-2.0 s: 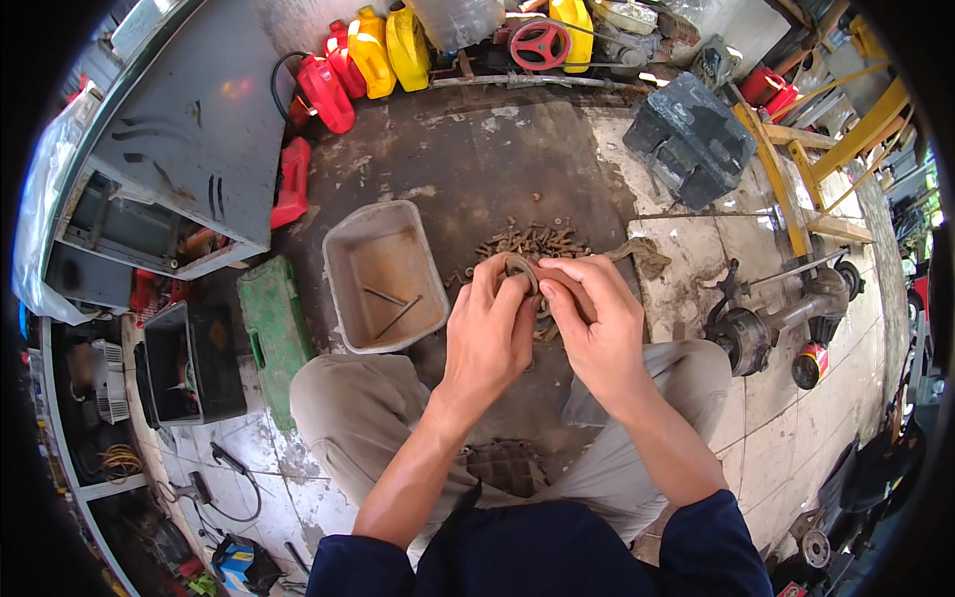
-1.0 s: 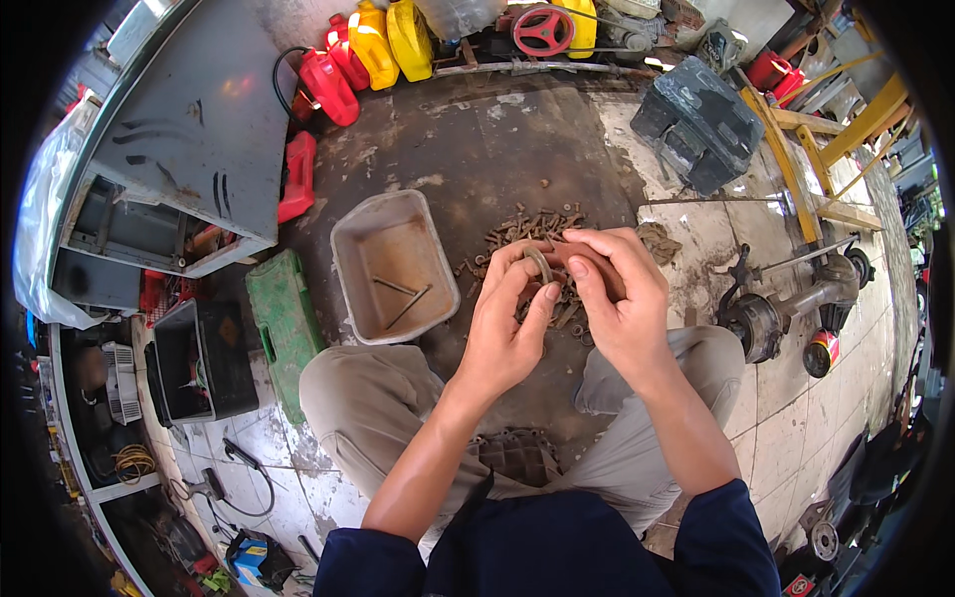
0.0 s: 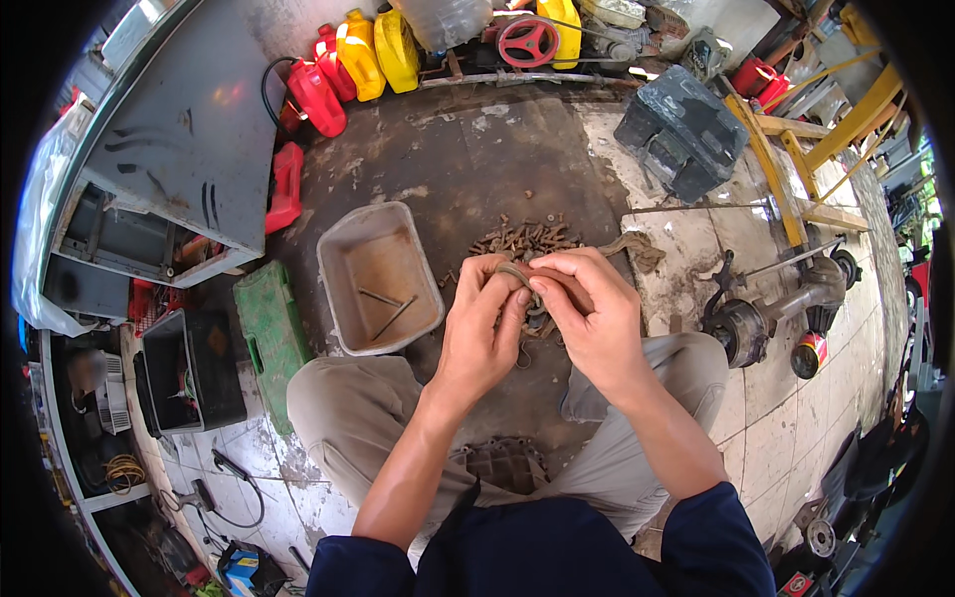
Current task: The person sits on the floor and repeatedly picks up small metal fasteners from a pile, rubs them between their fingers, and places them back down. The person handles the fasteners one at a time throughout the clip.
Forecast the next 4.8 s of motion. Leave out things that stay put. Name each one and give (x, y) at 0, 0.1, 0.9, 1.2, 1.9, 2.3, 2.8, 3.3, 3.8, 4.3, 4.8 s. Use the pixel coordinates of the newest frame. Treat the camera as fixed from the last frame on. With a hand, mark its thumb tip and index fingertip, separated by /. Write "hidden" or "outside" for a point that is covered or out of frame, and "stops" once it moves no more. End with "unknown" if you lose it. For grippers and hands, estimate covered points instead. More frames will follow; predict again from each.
folded reddish-brown sandpaper: (566, 285) (568, 280) (569, 279) (566, 279) (569, 280) (571, 270) (593, 260) (575, 283) (564, 289) (564, 281) (548, 281)
right hand: (538, 282)/(541, 262) (539, 279)/(544, 259) (541, 275)/(545, 255) (539, 275)/(544, 255) (541, 270)/(545, 252) (537, 268)/(540, 249) (568, 257)/(568, 236) (547, 285)/(550, 258) (535, 288)/(538, 266) (536, 280)/(541, 261) (527, 277)/(533, 260)

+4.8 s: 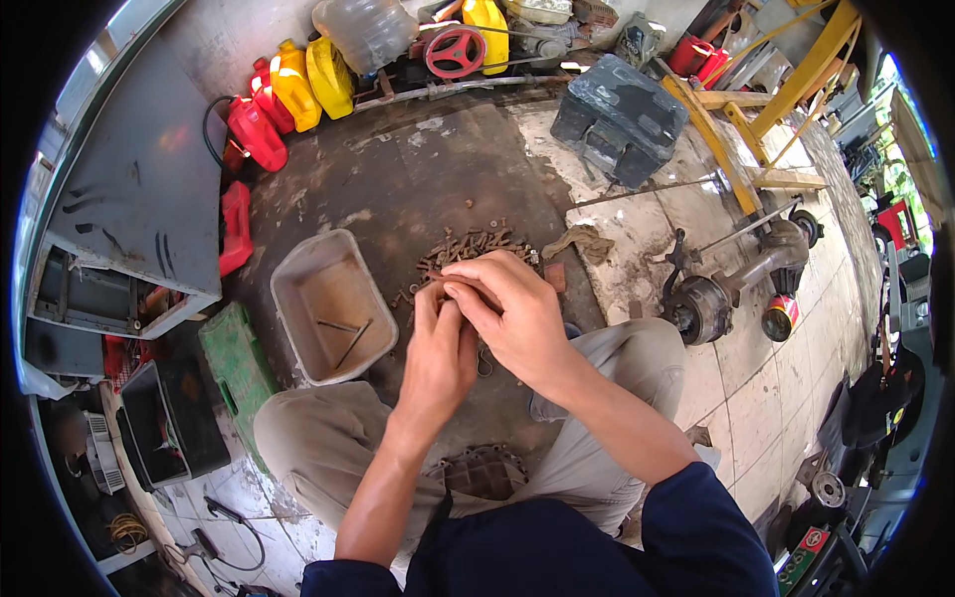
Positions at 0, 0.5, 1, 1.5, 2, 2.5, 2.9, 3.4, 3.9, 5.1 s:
folded reddish-brown sandpaper: (475, 291) (481, 284) (499, 271) (491, 290) (484, 294) (482, 295) (477, 296) (473, 295) (472, 295) (485, 293)
left hand: (464, 318)/(462, 292) (467, 316)/(467, 306) (459, 301)/(468, 295) (455, 302)/(466, 298) (443, 299)/(454, 297) (454, 307)/(460, 303) (455, 307)/(456, 297) (453, 305)/(458, 299) (449, 303)/(457, 299) (467, 313)/(469, 307)
right hand: (454, 290)/(456, 273) (459, 285)/(460, 265) (475, 274)/(473, 255) (467, 292)/(464, 267) (461, 296)/(461, 274) (456, 299)/(458, 275) (456, 298)/(458, 274) (454, 294)/(456, 272) (455, 294)/(455, 272) (464, 290)/(463, 271)

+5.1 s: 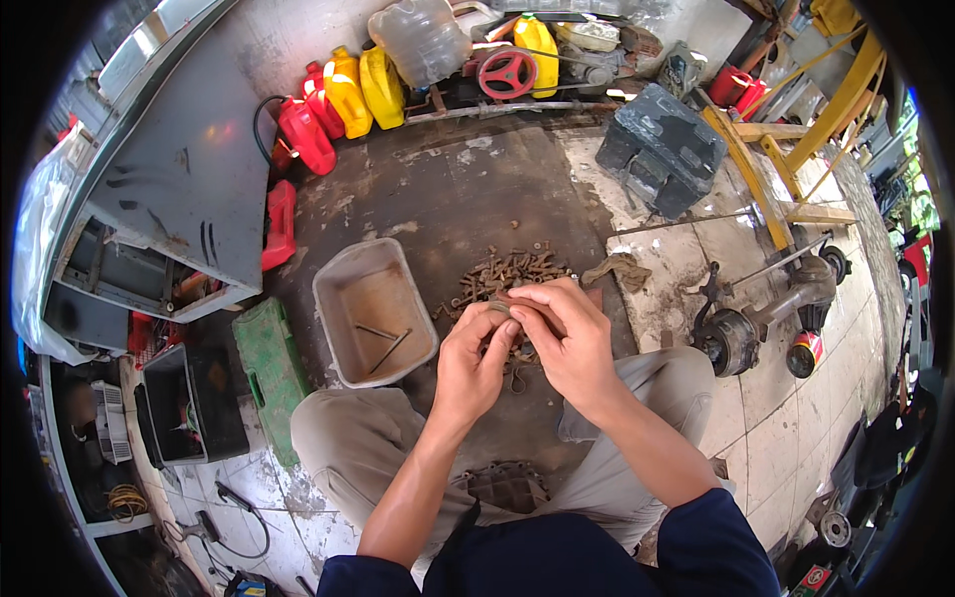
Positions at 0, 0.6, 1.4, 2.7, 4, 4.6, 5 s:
rusty metal ring washer: (500, 307) (479, 296) (489, 298) (494, 310) (484, 320) (479, 311) (491, 319)
folded reddish-brown sandpaper: (540, 312) (566, 281) (536, 324) (547, 309) (540, 319) (532, 312) (538, 307)
left hand: (518, 329)/(520, 324) (486, 311)/(491, 306) (509, 327)/(506, 310) (497, 313)/(500, 303) (501, 324)/(501, 310) (497, 314)/(499, 302) (505, 319)/(507, 309)
right hand: (520, 307)/(521, 290) (543, 286)/(543, 268) (513, 323)/(511, 303) (520, 319)/(522, 287) (515, 320)/(512, 295) (512, 315)/(511, 294) (515, 311)/(514, 290)

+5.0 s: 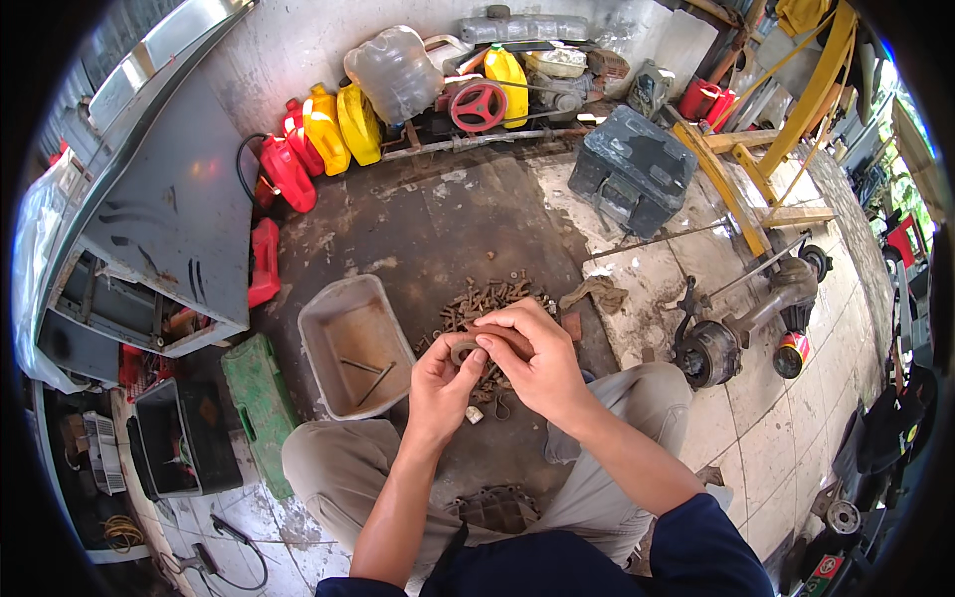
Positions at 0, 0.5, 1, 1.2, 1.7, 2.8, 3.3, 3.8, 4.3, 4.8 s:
rusty metal ring washer: (464, 349) (454, 348) (447, 350) (445, 342) (448, 347) (455, 344) (458, 347) (456, 349) (460, 356) (460, 357)
left hand: (477, 349)/(478, 339) (465, 345)/(467, 336) (462, 347)/(463, 338) (468, 350)/(470, 342) (467, 353)/(470, 342) (473, 346)/(479, 336) (478, 350)/(479, 342) (481, 357)/(483, 345) (487, 368)/(487, 352) (487, 370)/(485, 362)

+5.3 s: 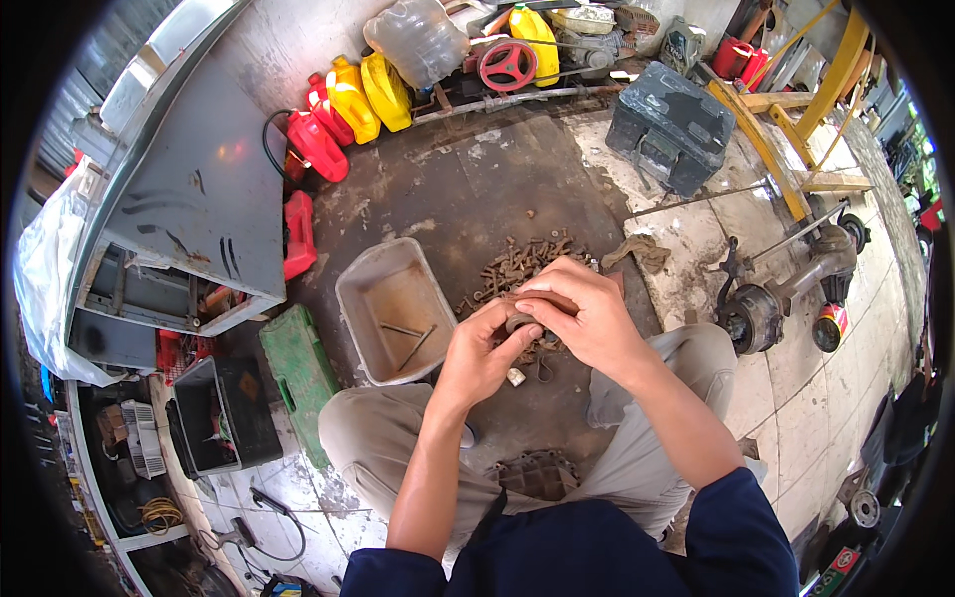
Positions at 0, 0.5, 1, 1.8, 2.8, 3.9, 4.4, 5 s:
rusty metal ring washer: (519, 322) (517, 301) (501, 301) (501, 295) (495, 301) (505, 303) stops
folded reddish-brown sandpaper: (549, 300) (560, 284) (549, 302) (544, 301) (537, 304) (549, 289) (542, 306) (555, 295)
left hand: (534, 324)/(532, 313) (519, 310)/(517, 289) (512, 304)/(505, 288) (505, 300)/(501, 283) (503, 305)/(495, 288) (506, 310)/(501, 294) (511, 306)/(505, 287) (518, 310)/(518, 296)
right hand: (525, 306)/(525, 292) (538, 289)/(536, 271) (528, 307)/(523, 280) (529, 303)/(526, 289) (518, 311)/(515, 292) (526, 304)/(529, 278) (529, 307)/(526, 284) (533, 302)/(529, 286)

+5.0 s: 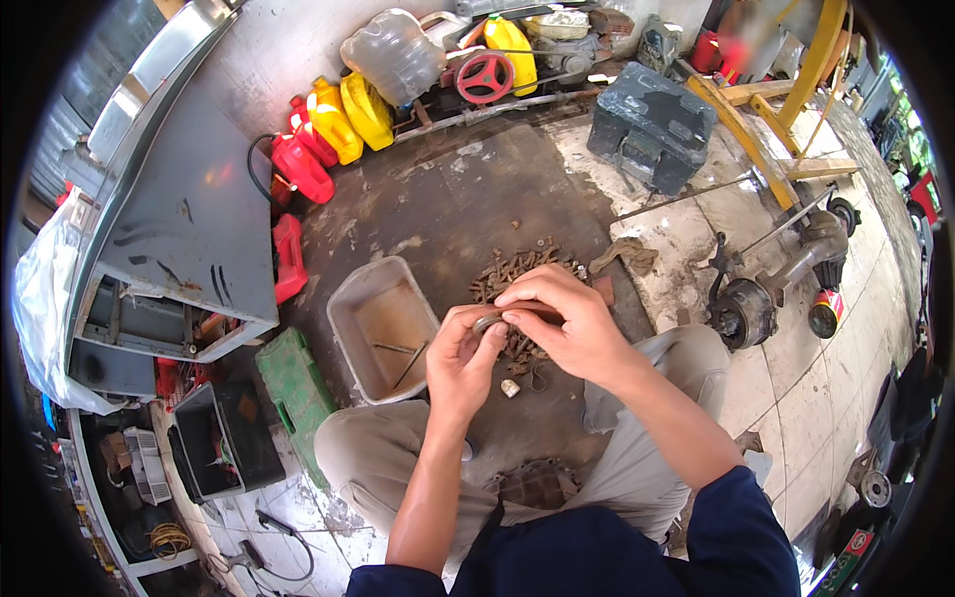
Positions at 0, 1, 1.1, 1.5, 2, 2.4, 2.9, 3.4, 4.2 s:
rusty metal ring washer: (486, 322) (472, 326) (484, 336) (477, 325) (473, 321) (481, 325) (480, 329) (450, 319) (438, 318)
folded reddish-brown sandpaper: (533, 309) (523, 319) (524, 317) (521, 318) (522, 318) (521, 318) (522, 321) (519, 317) (512, 319)
left hand: (499, 325)/(498, 312) (484, 325)/(483, 315) (495, 333)/(494, 322) (492, 330)/(493, 315) (484, 318)/(490, 312) (500, 322)/(502, 323) (505, 332)/(508, 331) (466, 315)/(477, 308) (469, 319)/(464, 309)

